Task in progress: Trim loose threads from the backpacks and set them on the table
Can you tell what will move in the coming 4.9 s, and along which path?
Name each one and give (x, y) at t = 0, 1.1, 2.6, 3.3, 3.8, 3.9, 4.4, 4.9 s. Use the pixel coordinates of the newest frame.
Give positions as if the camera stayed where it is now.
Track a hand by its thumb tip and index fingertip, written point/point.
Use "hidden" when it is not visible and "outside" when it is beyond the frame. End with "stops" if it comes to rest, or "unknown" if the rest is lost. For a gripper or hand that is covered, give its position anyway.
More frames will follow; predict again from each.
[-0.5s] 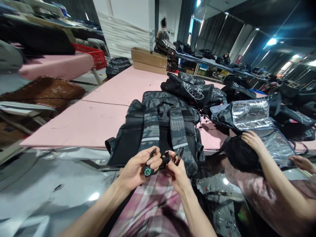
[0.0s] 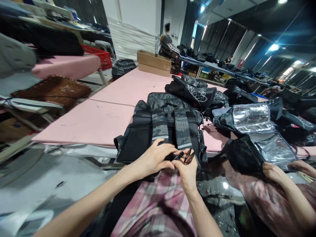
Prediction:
gray camouflage backpack: (162, 132) (162, 132) (161, 134) (160, 133) (160, 136) (160, 136) (162, 134) (169, 134)
small thread snips: (188, 157) (188, 162) (168, 174) (164, 169) (162, 173) (183, 178) (205, 168) (201, 167)
left hand: (175, 165)/(177, 154) (162, 167)/(161, 170) (141, 171)/(145, 172) (140, 171)/(139, 177) (136, 179)/(134, 185) unknown
right hand: (173, 160)/(180, 154) (177, 161)/(178, 170) (165, 178)/(168, 171) (161, 176)/(159, 171) (165, 174)/(163, 172) (184, 177)/(183, 172) (207, 168)/(206, 167) (203, 166)/(201, 165)

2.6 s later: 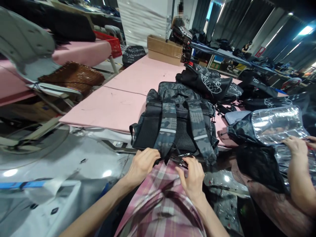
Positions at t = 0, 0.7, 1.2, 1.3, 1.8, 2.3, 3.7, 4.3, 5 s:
gray camouflage backpack: (176, 123) (175, 122) (174, 125) (175, 124) (176, 123) (184, 123) (184, 123) (178, 124) (179, 126)
small thread snips: (182, 161) (179, 157) (177, 161) (197, 167) (218, 160) (214, 159) (207, 161) (226, 160) (205, 147)
left hand: (156, 156)/(160, 158) (156, 156)/(154, 161) (153, 163)/(150, 168) unknown
right hand: (179, 165)/(182, 159) (176, 162)/(174, 158) (180, 162)/(178, 159) (198, 166)/(198, 161) (220, 160)/(218, 159) (216, 158)/(213, 157) (209, 162)/(207, 161) (220, 159)/(220, 154) (199, 146)/(199, 141)

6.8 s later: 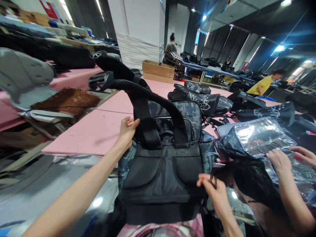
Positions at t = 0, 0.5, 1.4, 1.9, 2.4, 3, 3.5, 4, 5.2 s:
gray camouflage backpack: (164, 161) (167, 160) (165, 164) (165, 160) (163, 161) (167, 161) (159, 172) (160, 172) (164, 163)
small thread snips: (213, 180) (169, 175) (181, 190) (180, 187) (195, 165) (208, 145) (209, 162) (205, 157) (208, 178)
left hand: (141, 120)/(137, 117) (133, 169)/(130, 171) (162, 178)/(169, 180) (149, 169)/(154, 169) (144, 121)/(146, 119) (159, 142)/(151, 136) unknown
right hand: (202, 177)/(197, 175) (168, 172)/(161, 170) (180, 190)/(172, 191) (177, 189)/(170, 188) unknown

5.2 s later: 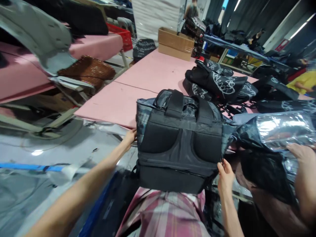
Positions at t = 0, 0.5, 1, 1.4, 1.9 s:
gray camouflage backpack: (180, 142) (171, 147) (167, 142) (180, 146) (179, 144)
small thread snips: (222, 162) (228, 162) (239, 124) (232, 104) (222, 141)
right hand: (218, 163)/(221, 159) (224, 160)/(223, 157) (231, 119)/(225, 115) (225, 100)/(223, 108) (230, 144)/(228, 140)

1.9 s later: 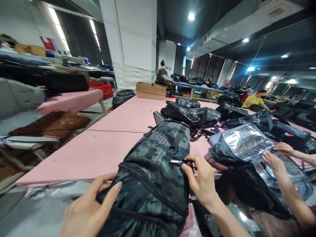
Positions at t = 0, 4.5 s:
small thread snips: (182, 162) (191, 137)
right hand: (188, 163)/(187, 160) (192, 139)/(192, 139)

